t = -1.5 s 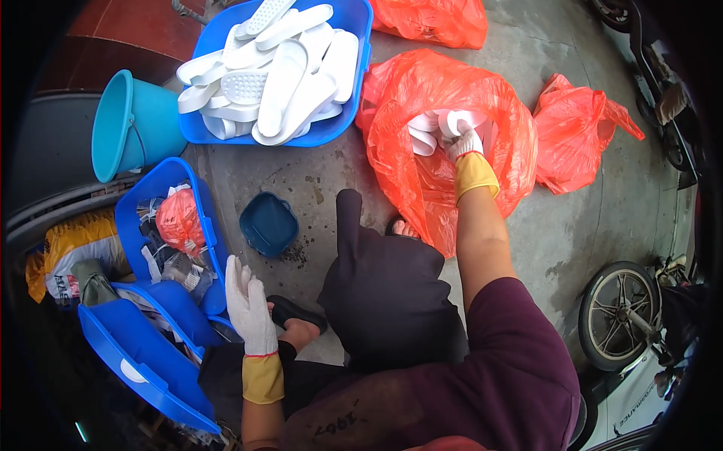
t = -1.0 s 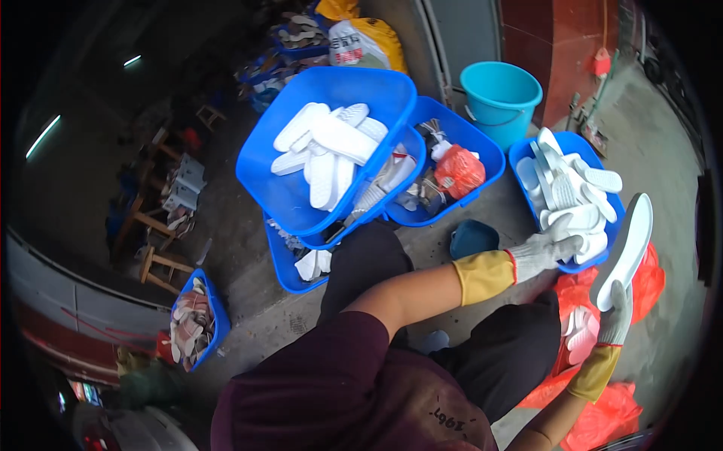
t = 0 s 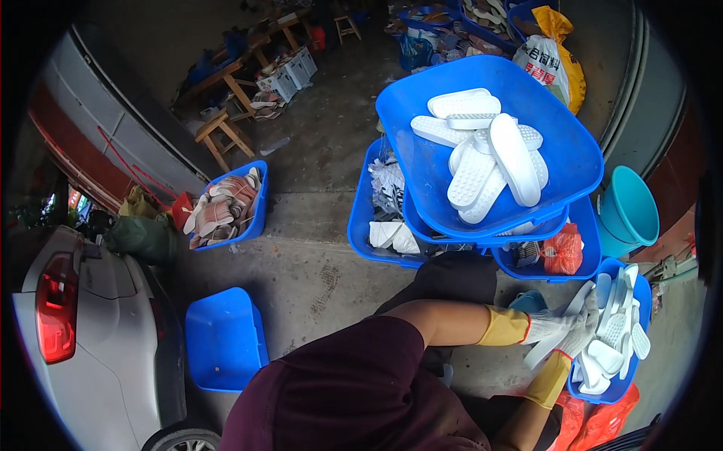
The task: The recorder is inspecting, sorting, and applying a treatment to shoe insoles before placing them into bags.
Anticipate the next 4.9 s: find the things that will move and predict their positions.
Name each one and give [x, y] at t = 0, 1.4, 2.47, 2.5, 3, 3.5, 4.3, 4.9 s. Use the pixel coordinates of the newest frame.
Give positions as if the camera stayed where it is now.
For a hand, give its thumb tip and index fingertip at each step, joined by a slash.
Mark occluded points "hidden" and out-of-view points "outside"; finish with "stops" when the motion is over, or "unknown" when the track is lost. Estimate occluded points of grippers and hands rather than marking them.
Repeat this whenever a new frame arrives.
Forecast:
white shoe sole: [561, 324] [564, 315] [549, 359] [547, 357] [555, 301] [560, 263] hidden hidden
left hand: [576, 311]/[583, 312] [579, 313]/[577, 321] [569, 359]/[574, 342] [567, 361]/[572, 342] [578, 305]/[578, 290] [590, 275]/[588, 278] [588, 116]/[579, 82] [559, 361]/[580, 346]
right hand: [582, 311]/[588, 299] [559, 330]/[555, 330] [593, 332]/[596, 326] [594, 331]/[598, 325] [551, 323]/[543, 332] [571, 302]/[569, 304] [538, 435]/[537, 432] [526, 437]/[526, 434]

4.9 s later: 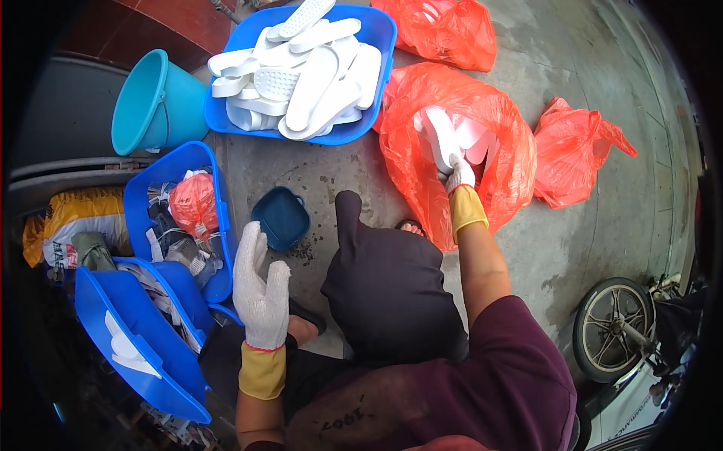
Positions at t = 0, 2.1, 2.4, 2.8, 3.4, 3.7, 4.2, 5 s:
white shoe sole: [443, 138] [244, 228] [230, 245] [264, 258] [264, 263] [222, 268] [269, 276] [281, 281]
left hand: [279, 267]/[253, 230] [213, 275]/[211, 257] [206, 297]/[219, 272] [222, 300]/[238, 274] [218, 306]/[236, 276] [194, 318]/[217, 281] [218, 324]/[261, 293] [223, 320]/[261, 292]
right hand: [453, 151]/[449, 150] [228, 250]/[230, 248] [232, 332]/[240, 330] [218, 288]/[228, 280] [200, 285]/[207, 280] [224, 332]/[228, 327] [225, 271]/[238, 264] [214, 303]/[213, 294]

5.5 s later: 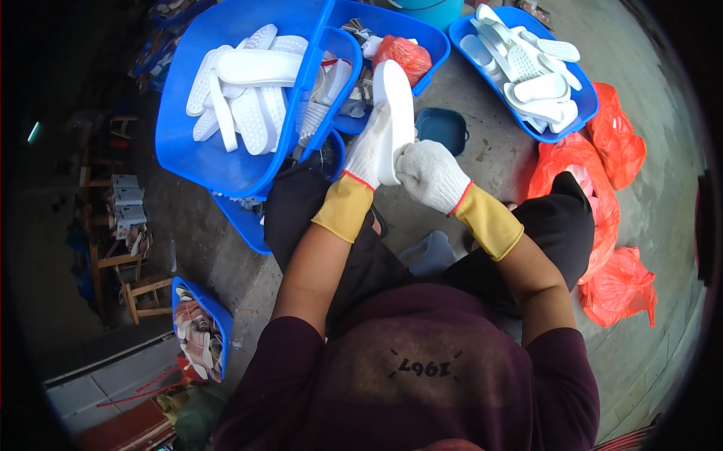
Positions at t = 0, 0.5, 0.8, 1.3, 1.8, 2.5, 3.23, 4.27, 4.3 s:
white shoe sole: [393, 118] [460, 155] [400, 103] [157, 5] hidden hidden [203, 74] stops
white shoe sole: hidden hidden hidden [580, 206] [580, 206] [580, 215] [383, 91] [424, 103] [425, 102]
left hand: [384, 108]/[402, 107] [457, 152]/[447, 135] [384, 101]/[414, 101] outside [461, 112]/[468, 82] [523, 159]/[515, 140] [392, 69]/[386, 71] [409, 84]/[424, 87] [413, 84]/[428, 86]
right hand: [406, 166]/[405, 169] [452, 84]/[449, 93] [405, 123]/[410, 128] [543, 114]/[535, 122] [559, 235]/[580, 228] [582, 235]/[594, 224] [450, 98]/[443, 90] [443, 100]/[433, 93] [435, 99]/[428, 91]

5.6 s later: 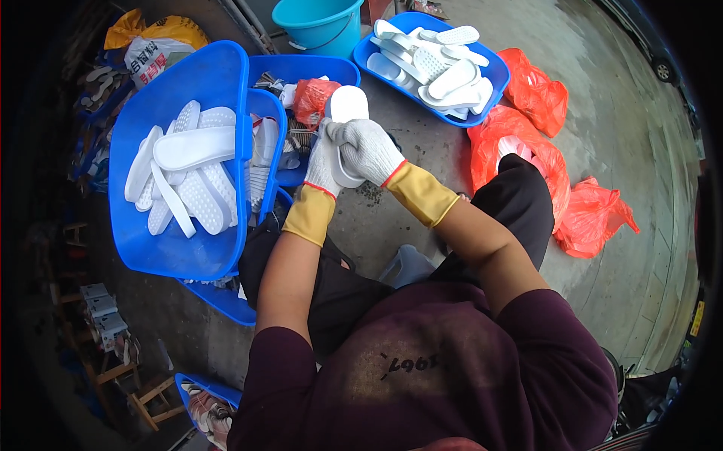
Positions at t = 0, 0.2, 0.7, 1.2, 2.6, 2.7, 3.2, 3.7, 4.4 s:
white shoe sole: [348, 130] [374, 122] [372, 126] [387, 141] [148, 96] [163, 149] stops
white shoe sole: hidden hidden hidden hidden [548, 179] [548, 179] [527, 183] [537, 194] [359, 97]
left hand: [353, 115]/[380, 112] [351, 115]/[381, 114] [355, 105]/[380, 104] [373, 114]/[394, 113] [190, 42]/[163, 30] [234, 33]/[210, 13] [425, 148]/[415, 129] [468, 145]/[455, 130] [347, 81]/[366, 78]
right hand: [371, 142]/[369, 144] [378, 172]/[368, 170] [380, 105]/[377, 109] [391, 99]/[385, 101] [516, 127]/[509, 117] [525, 165]/[524, 161] [515, 192]/[530, 184] [542, 214]/[537, 210] [412, 104]/[405, 105]

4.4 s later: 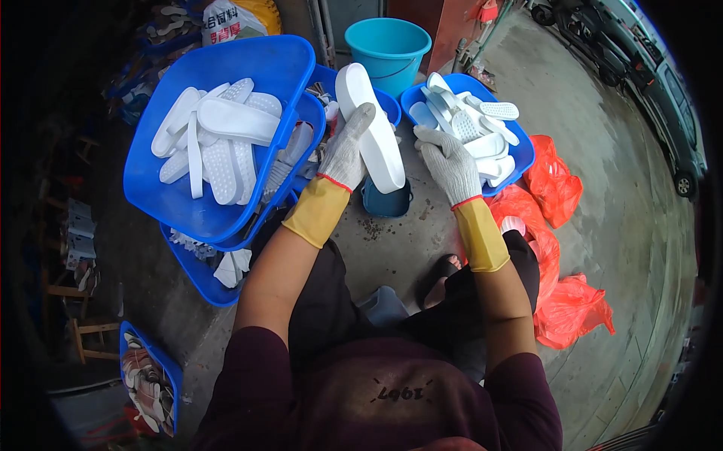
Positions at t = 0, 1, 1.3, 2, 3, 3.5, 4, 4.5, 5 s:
white shoe sole: [371, 126] [375, 177] [368, 159] [376, 182] [358, 152] [381, 182] [283, 16] hidden hidden
left hand: [365, 108]/[382, 111] [380, 152]/[386, 156] [368, 141]/[377, 144] [368, 144]/[385, 152] [342, 135]/[374, 147] [386, 152]/[386, 148] [310, 33]/[274, 5] [378, 72]/[384, 40] [418, 229]/[419, 212]
right hand: [418, 147]/[411, 146] [389, 133]/[387, 130] [380, 167]/[376, 164] [376, 149]/[369, 143] [360, 202]/[356, 201] [408, 133]/[402, 131] [361, 167]/[348, 161] [504, 246]/[508, 243] [507, 262]/[527, 273]

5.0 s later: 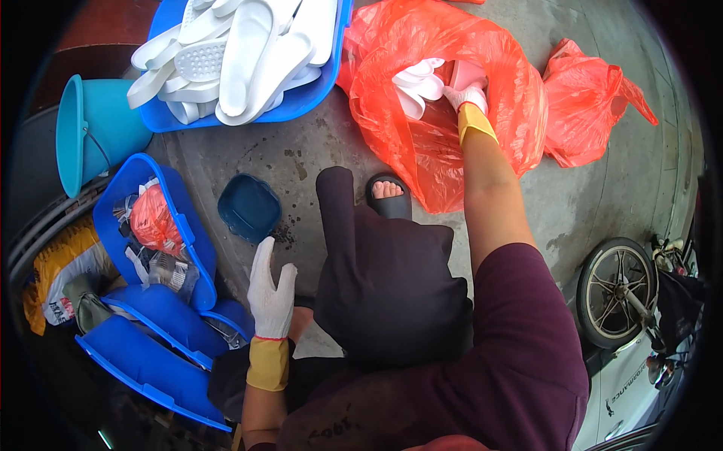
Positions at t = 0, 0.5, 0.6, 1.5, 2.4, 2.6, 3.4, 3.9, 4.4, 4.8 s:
white shoe sole: hidden hidden hidden [483, 99] [136, 335] [205, 329] [201, 315] [222, 327] [204, 350] [195, 322]
pink shoe sole: [468, 77] [480, 111] [483, 114] [513, 126] hidden hidden hidden hidden hidden hidden
left hand: [287, 269]/[269, 244] [296, 262]/[275, 236] [295, 262]/[274, 234] [291, 268]/[268, 242] [138, 343]/[126, 306] [184, 331]/[192, 307] [179, 321]/[193, 293] [181, 335]/[184, 296] [170, 363]/[172, 328] [167, 335]/[168, 299]
right hand: [447, 92]/[484, 84] [485, 114]/[487, 104] [507, 120]/[511, 110] [463, 123]/[483, 105] [193, 348]/[178, 319] [216, 244]/[202, 237] [226, 223]/[218, 219] [166, 319]/[157, 311] [189, 362]/[189, 363] [189, 323]/[191, 316]

